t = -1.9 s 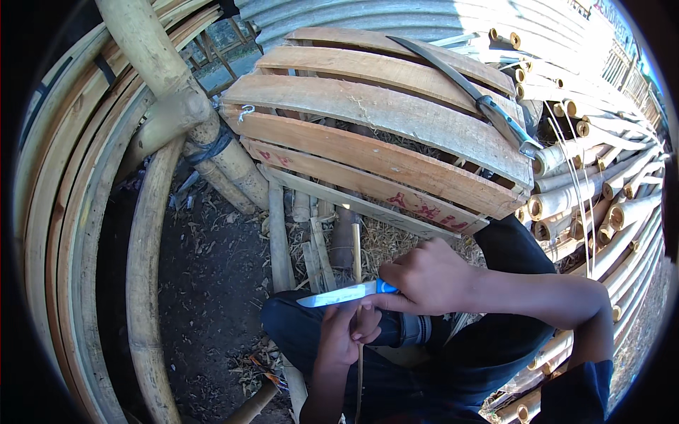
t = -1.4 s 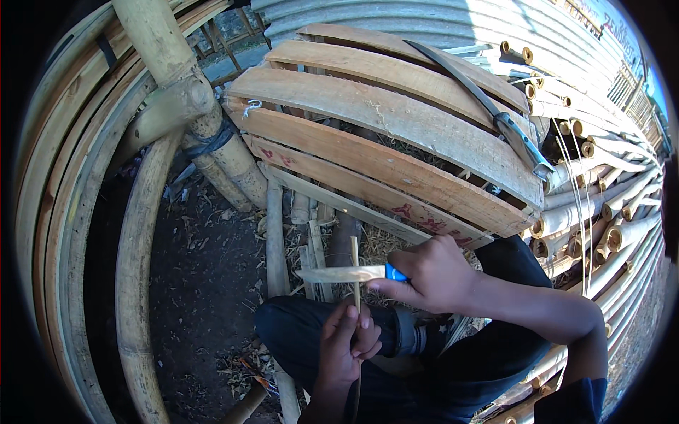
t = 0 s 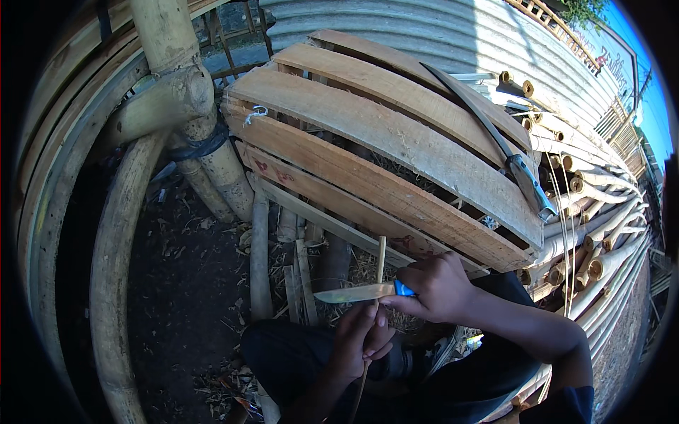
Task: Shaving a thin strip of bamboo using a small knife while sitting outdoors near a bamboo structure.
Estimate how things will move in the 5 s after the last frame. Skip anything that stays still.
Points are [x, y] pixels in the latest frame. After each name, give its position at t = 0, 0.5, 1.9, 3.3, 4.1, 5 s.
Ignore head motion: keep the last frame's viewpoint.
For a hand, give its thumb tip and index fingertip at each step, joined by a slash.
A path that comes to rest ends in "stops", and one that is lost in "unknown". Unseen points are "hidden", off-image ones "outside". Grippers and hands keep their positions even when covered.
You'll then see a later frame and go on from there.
small blue-handled knife: [380, 290] [376, 297] [382, 291] [401, 265] [417, 236] [379, 289]
thin bamboo strip: [375, 320] [372, 324] [381, 327] [387, 325] [364, 330] [358, 325]
left hand: [368, 305]/[381, 320] [366, 307]/[379, 320] [378, 312]/[388, 324] [384, 312]/[393, 325] [357, 316]/[370, 332] [349, 311]/[365, 324]
right hand: [381, 308]/[413, 293] [379, 308]/[411, 293] [383, 302]/[419, 287] [396, 285]/[422, 256] [416, 259]/[446, 258] [396, 294]/[409, 275]

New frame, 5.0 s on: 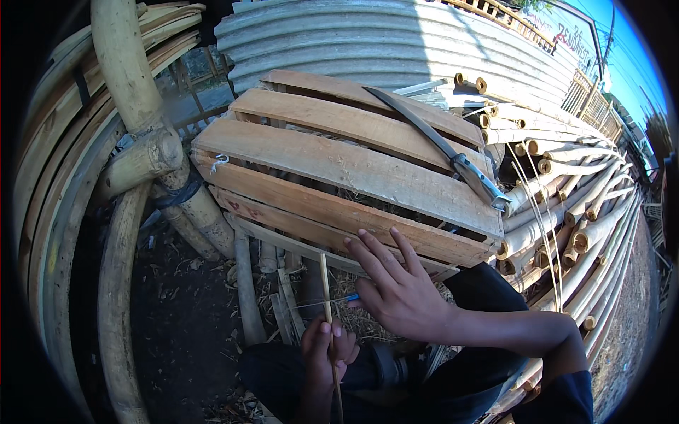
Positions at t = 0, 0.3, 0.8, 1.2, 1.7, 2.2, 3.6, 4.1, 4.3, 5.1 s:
small blue-handled knife: [344, 299] [345, 299] [345, 299] [347, 298] [351, 294] [351, 287] [354, 271] [351, 272] [355, 268] [342, 318]
thin bamboo strip: [331, 334] [331, 334] [332, 333] [337, 333] [344, 335] [347, 336] [346, 337] [347, 338] [347, 335] [341, 337]
right hand: [360, 302]/[370, 283] [360, 302]/[371, 282] [361, 300]/[373, 283] [351, 312]/[377, 305] [352, 310]/[385, 295] [352, 300]/[387, 282] [357, 289]/[389, 276] [355, 298]/[385, 282] [359, 292]/[396, 282] [354, 322]/[377, 307]

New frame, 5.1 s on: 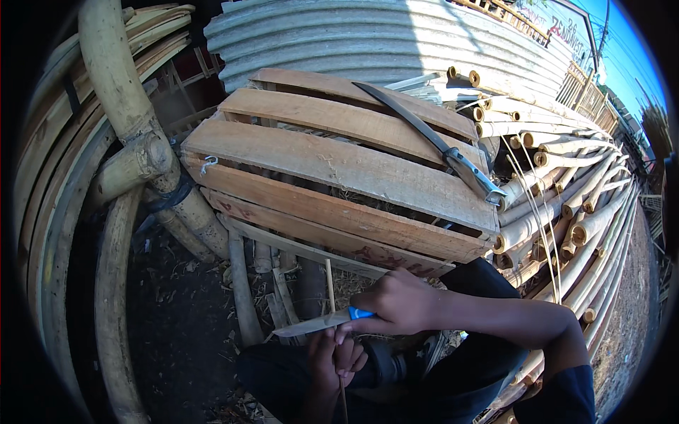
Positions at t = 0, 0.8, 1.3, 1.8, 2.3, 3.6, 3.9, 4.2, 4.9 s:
small blue-handled knife: [336, 318] [340, 292] [348, 253] [344, 308] [343, 300] [357, 265] [351, 286] [347, 295] [339, 323]
left hand: [321, 326]/[341, 339] [339, 325]/[352, 335] [336, 326]/[350, 337] [335, 323]/[346, 334] [342, 329]/[354, 339] [338, 329]/[355, 336] [336, 325]/[353, 333] [348, 325]/[352, 328] [333, 326]/[350, 335]
right hand: [348, 321]/[372, 305] [347, 311]/[374, 292] [350, 281]/[380, 274] [355, 323]/[379, 300] [353, 315]/[381, 293] [358, 292]/[388, 278] [356, 301]/[390, 287] [354, 307]/[388, 292] [353, 328]/[382, 306]

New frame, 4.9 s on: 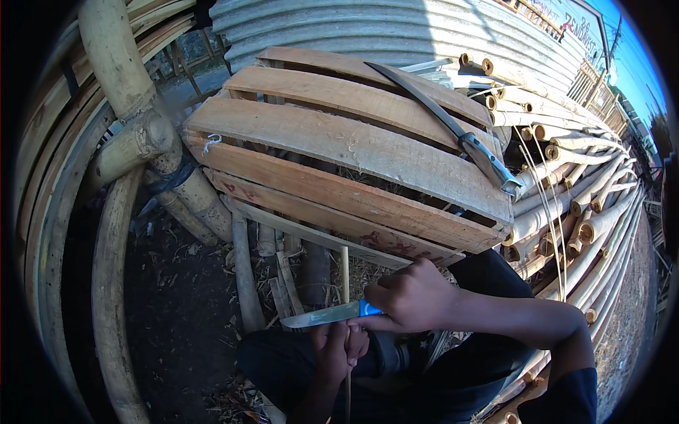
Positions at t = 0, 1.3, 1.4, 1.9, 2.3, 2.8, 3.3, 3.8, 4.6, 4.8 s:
small blue-handled knife: [346, 312] [363, 253] [357, 265] [341, 289] [380, 211] [370, 249] [379, 236] [353, 299] [355, 310] [354, 302]
thin bamboo strip: [347, 329] [347, 330] [343, 330] [353, 326] [372, 302] [356, 299] [360, 299] [358, 298] [355, 297] [351, 294]
left hand: [340, 315]/[357, 325] [333, 319]/[355, 337] [328, 314]/[352, 332] [340, 305]/[361, 312] [365, 308]/[381, 322] [349, 309]/[363, 325] [351, 317]/[365, 334] unknown
right hand: [360, 318]/[390, 295] [367, 270]/[389, 266] [365, 284]/[387, 274] [356, 305]/[362, 290] [367, 253]/[382, 249] [371, 263]/[402, 259] [382, 253]/[415, 248] [359, 309]/[396, 283] [360, 320]/[395, 297] [358, 317]/[394, 295]

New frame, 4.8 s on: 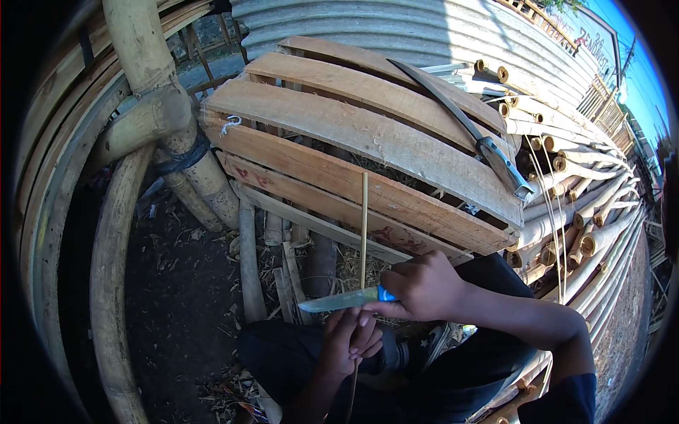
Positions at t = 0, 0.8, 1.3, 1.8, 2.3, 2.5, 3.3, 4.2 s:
small blue-handled knife: [364, 297] [382, 264] [409, 206] [388, 259] [385, 261] [399, 236] [375, 262] [373, 274]
thin bamboo strip: [362, 288] [375, 294] [373, 296] [365, 289] [376, 291] [379, 291] [375, 294] [368, 292]
left hand: [351, 304]/[363, 323] [370, 314]/[381, 328] [372, 318]/[372, 324] [352, 301]/[364, 287] [365, 323]/[369, 301] [366, 322]/[371, 298] [364, 315]/[369, 298] [358, 312]/[363, 282]
right hand: [368, 312]/[404, 291] [380, 280]/[419, 266] [402, 228]/[441, 234] [391, 277]/[423, 266] [386, 286]/[421, 270] [400, 256]/[425, 258] [376, 294]/[387, 283] [381, 295]/[402, 286]

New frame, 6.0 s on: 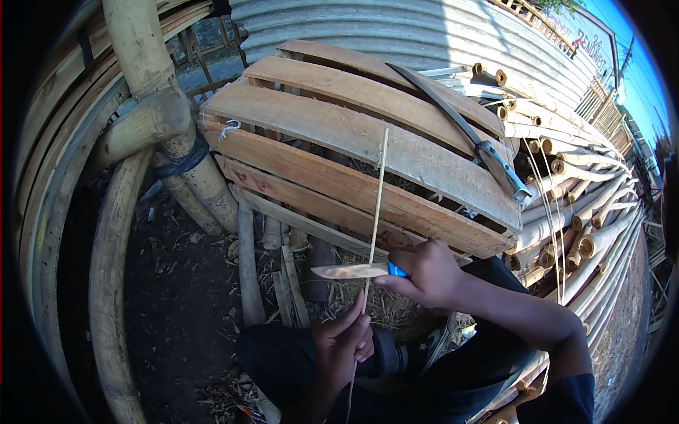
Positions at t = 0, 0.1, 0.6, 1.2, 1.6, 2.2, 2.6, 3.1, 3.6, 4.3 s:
small blue-handled knife: [375, 270] [388, 245] [404, 207] [447, 144] [414, 164] [382, 208] [362, 240] [356, 240] [393, 180] [354, 225]
thin bamboo strip: [369, 271] [375, 272] [387, 267] [410, 251] [371, 244] [357, 242] [351, 249] [356, 253] [366, 259] [355, 256]
left hand: [364, 318]/[373, 302] [368, 323]/[372, 297] [378, 329]/[378, 296] [405, 263]/[406, 225] [368, 266]/[365, 222] [360, 268]/[349, 224] [354, 265]/[345, 230] [357, 279]/[355, 255] [366, 284]/[364, 264] [359, 269]/[359, 252]
right hand: [379, 287]/[407, 274] [382, 268]/[407, 262] [412, 216]/[435, 231] [439, 176]/[428, 193] [432, 174]/[434, 210] [391, 223]/[414, 231] [372, 253]/[397, 253] [366, 242]/[397, 235] [391, 196]/[416, 211] [358, 235]/[395, 223]

